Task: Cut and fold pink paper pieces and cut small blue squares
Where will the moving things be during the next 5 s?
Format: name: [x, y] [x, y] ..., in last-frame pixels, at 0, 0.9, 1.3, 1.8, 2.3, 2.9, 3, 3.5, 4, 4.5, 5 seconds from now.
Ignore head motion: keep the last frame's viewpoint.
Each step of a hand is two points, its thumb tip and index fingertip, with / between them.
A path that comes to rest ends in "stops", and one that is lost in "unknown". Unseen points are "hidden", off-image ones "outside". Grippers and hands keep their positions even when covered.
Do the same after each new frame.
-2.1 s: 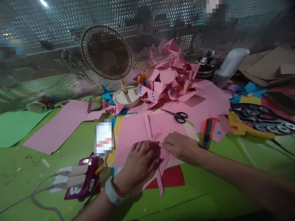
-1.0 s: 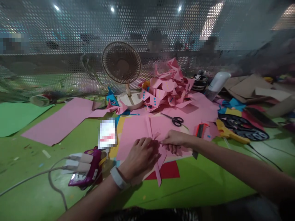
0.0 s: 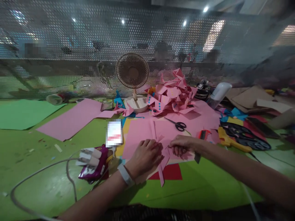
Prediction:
folded pink paper piece: [160, 150] [161, 148] [161, 149] [161, 150] [159, 148] [157, 146] [156, 143] [157, 141] [158, 143] [161, 152] [159, 130]
left hand: [163, 157]/[163, 148] [163, 144]/[153, 143] [160, 144]/[154, 142] [161, 137]/[156, 140] [152, 138]/[151, 138] [150, 134]/[149, 132] [149, 132]/[149, 132] [156, 138]/[154, 144] [158, 140]/[155, 144] [161, 148]/[162, 142] [147, 127]/[156, 133]
right hand: [167, 146]/[173, 154] [168, 147]/[174, 154] [166, 147]/[173, 154] [167, 147]/[174, 155] [165, 148]/[168, 147] [162, 144]/[166, 145] [162, 141]/[167, 142] [160, 133]/[164, 136] [161, 131]/[164, 137] [167, 134]/[170, 135] [171, 130]/[166, 126]

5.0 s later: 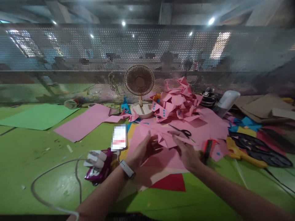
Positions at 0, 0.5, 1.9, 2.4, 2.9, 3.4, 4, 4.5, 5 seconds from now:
folded pink paper piece: [162, 137] [158, 147] [152, 139] [154, 138] [154, 138] [153, 138] stops
left hand: [151, 133]/[159, 140] [156, 141]/[160, 141] [158, 142]/[159, 144] [156, 143]/[157, 143] [158, 143]/[159, 145] [156, 142]/[157, 145] [158, 143]/[159, 145] [161, 144]/[162, 143] [161, 145]/[162, 144]
right hand: [175, 137]/[170, 133] [168, 157]/[158, 155] [164, 149]/[165, 156] [165, 148]/[168, 155] [166, 148]/[168, 154] [166, 147]/[167, 153] [166, 146]/[167, 152] [166, 147]/[165, 153] [166, 148]/[165, 154]

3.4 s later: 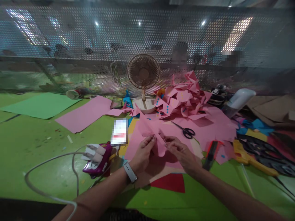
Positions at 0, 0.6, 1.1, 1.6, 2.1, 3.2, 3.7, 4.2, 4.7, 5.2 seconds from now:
folded pink paper piece: [153, 135] [153, 135] [152, 135] [152, 135] [152, 135] [152, 134] [152, 134] [157, 132] [160, 130] [170, 142]
left hand: [157, 140]/[157, 143] [159, 140]/[160, 142] [163, 143]/[163, 141] [162, 143]/[163, 142] [162, 143]/[163, 142] [159, 141]/[159, 141] [161, 144]/[162, 142] [167, 151]/[161, 140] [164, 151]/[163, 139] [166, 166]/[170, 152]
right hand: [168, 146]/[167, 152] [167, 144]/[167, 150] [167, 146]/[166, 151] [167, 147]/[165, 152] [167, 146]/[165, 151] [160, 154]/[160, 159] [164, 153]/[170, 159] [166, 147]/[171, 155] [168, 146]/[172, 154] [172, 142]/[174, 147]

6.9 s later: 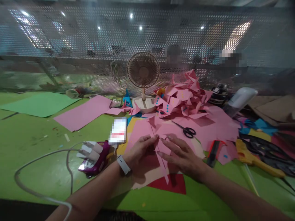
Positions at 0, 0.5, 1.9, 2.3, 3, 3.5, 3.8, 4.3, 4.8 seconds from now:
folded pink paper piece: [160, 145] [160, 146] [160, 137] [160, 137] [159, 137] [156, 134] stops
left hand: [158, 137]/[159, 141] [160, 139]/[159, 142] [167, 148]/[167, 150] [168, 149]/[169, 154] [165, 146]/[168, 147] [163, 141]/[162, 141] [161, 142]/[160, 143] [162, 142]/[159, 144] [167, 149]/[168, 156]
right hand: [171, 159]/[160, 155] [167, 166]/[158, 160] [165, 155]/[167, 157] [165, 156]/[167, 158] [167, 153]/[166, 154] unknown

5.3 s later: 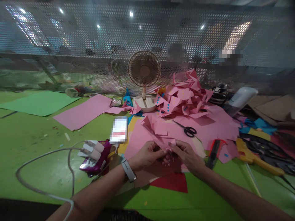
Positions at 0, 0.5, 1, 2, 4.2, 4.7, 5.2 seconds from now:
folded pink paper piece: [158, 134] [161, 132] [167, 133] [169, 143] [163, 131] [151, 136] [150, 137]
left hand: [171, 151]/[171, 160] [169, 152]/[169, 158] [166, 144]/[165, 150] [164, 142]/[163, 147] [165, 139]/[169, 130] [173, 154]/[172, 139] [174, 158]/[171, 142]
right hand: [170, 146]/[171, 153] [170, 145]/[174, 153] [174, 142]/[179, 148] [177, 139]/[175, 148] [258, 133]/[254, 123] [171, 123]/[164, 120] [154, 113]/[155, 109]

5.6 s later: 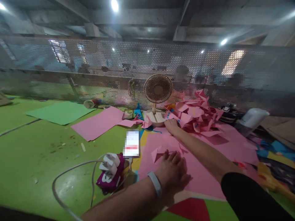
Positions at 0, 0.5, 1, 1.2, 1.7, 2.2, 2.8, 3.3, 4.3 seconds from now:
folded pink paper piece: [164, 153] [163, 152] [160, 146] [159, 143] [162, 141] stops
blue paper sheet: hidden hidden [173, 114] [184, 113] [196, 155] [186, 167] [187, 165] stops
left hand: [192, 179]/[187, 160] [192, 179]/[187, 160] [183, 164]/[177, 153] [179, 157]/[177, 145] [191, 163]/[194, 158] [172, 168]/[177, 169] [178, 170]/[175, 169] [174, 165]/[169, 167] [206, 216]/[198, 175]

